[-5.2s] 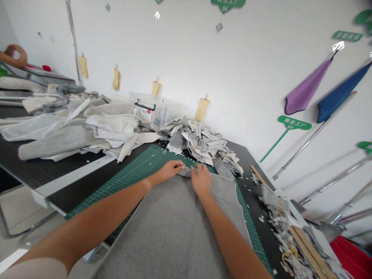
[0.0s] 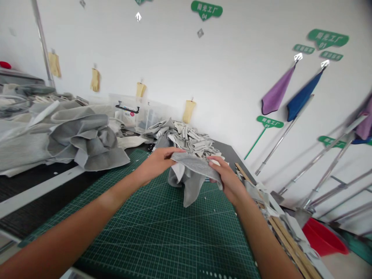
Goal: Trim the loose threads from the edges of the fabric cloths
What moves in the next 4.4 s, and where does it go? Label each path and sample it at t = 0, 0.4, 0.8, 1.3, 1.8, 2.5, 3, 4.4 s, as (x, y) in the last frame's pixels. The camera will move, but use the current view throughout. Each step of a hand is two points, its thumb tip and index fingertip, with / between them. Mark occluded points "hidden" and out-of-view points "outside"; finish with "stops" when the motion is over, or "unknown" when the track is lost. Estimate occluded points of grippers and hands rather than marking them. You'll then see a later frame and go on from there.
light gray cloth: (191, 174) (193, 163) (200, 182) (245, 195) (223, 185) (183, 223) (182, 222) (178, 221)
blue thread snips: (211, 180) (211, 180) (211, 180) (211, 180) (211, 180) (211, 180) (209, 181) (163, 167)
left hand: (181, 160)/(187, 153) (181, 135)/(184, 142) (166, 148)/(175, 147) (177, 169)/(173, 174) (143, 130)/(153, 141) (154, 168)/(153, 170) stops
right hand: (210, 163)/(207, 159) (220, 163)/(219, 154) (254, 157)/(247, 152) (321, 137)/(315, 139) unknown

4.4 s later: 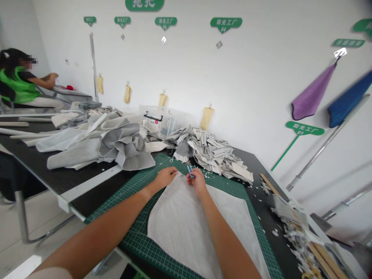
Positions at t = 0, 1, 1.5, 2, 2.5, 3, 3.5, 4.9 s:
blue thread snips: (190, 171) (197, 174) (194, 176) (191, 172) (188, 172) (188, 173) (193, 173) (184, 183)
left hand: (177, 172)/(178, 174) (155, 163)/(149, 162) (173, 165)/(171, 166) (181, 173)/(182, 175) (180, 170)/(182, 174) stops
right hand: (189, 171)/(190, 171) (196, 170)/(197, 170) (191, 171)/(192, 172) (187, 171)/(188, 175) (186, 172)/(186, 175) (186, 171)/(186, 175) (191, 170)/(189, 173) (187, 178)/(188, 182)

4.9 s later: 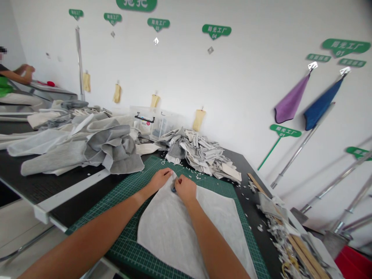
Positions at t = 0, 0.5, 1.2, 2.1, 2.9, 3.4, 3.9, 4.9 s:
blue thread snips: (176, 186) (175, 185) (174, 189) hidden hidden (182, 186) (178, 179) hidden
right hand: (179, 180)/(180, 184) (177, 181)/(180, 184) (178, 184)/(180, 184) (178, 184)/(180, 184) (179, 191)/(182, 185) (184, 178)/(182, 180) (180, 177)/(177, 179) (179, 178)/(177, 181)

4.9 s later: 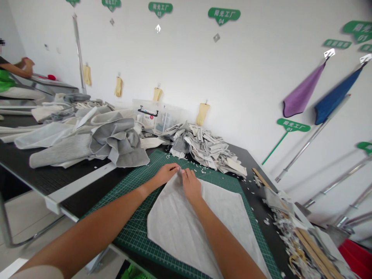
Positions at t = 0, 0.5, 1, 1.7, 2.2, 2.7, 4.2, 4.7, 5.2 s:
light gray cloth: (199, 225) (198, 225) (198, 225) (197, 223) (199, 221) (207, 206) (198, 220) (193, 222) (188, 231)
blue thread snips: hidden hidden hidden (187, 172) (192, 169) (218, 151) (246, 186) (206, 173) (201, 178)
left hand: (180, 168)/(181, 171) (180, 169)/(181, 172) (180, 170)/(180, 174) (181, 169)/(182, 172) (183, 176)/(182, 175) (183, 191)/(174, 190) (187, 168)/(185, 174) (190, 170)/(189, 174) (191, 175)/(192, 178)
right hand: (185, 171)/(184, 175) (184, 172)/(184, 177) (184, 172)/(184, 177) (182, 172)/(183, 176) (187, 168)/(186, 171) (213, 147)/(215, 153) (238, 184)/(242, 192) (207, 171)/(203, 178) (200, 176)/(198, 182)

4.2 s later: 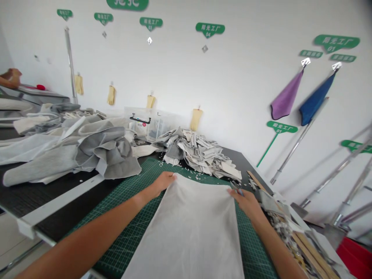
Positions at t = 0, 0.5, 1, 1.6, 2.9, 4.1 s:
light gray cloth: (192, 232) (187, 234) (182, 246) stops
blue thread snips: (239, 191) (199, 179) (194, 186) (190, 188) stops
left hand: (180, 176)/(177, 182) (182, 177)/(183, 181) (184, 183)/(185, 185) stops
right hand: (231, 189)/(236, 197) (200, 178)/(196, 185) (193, 183)/(191, 190) (189, 186)/(189, 191) stops

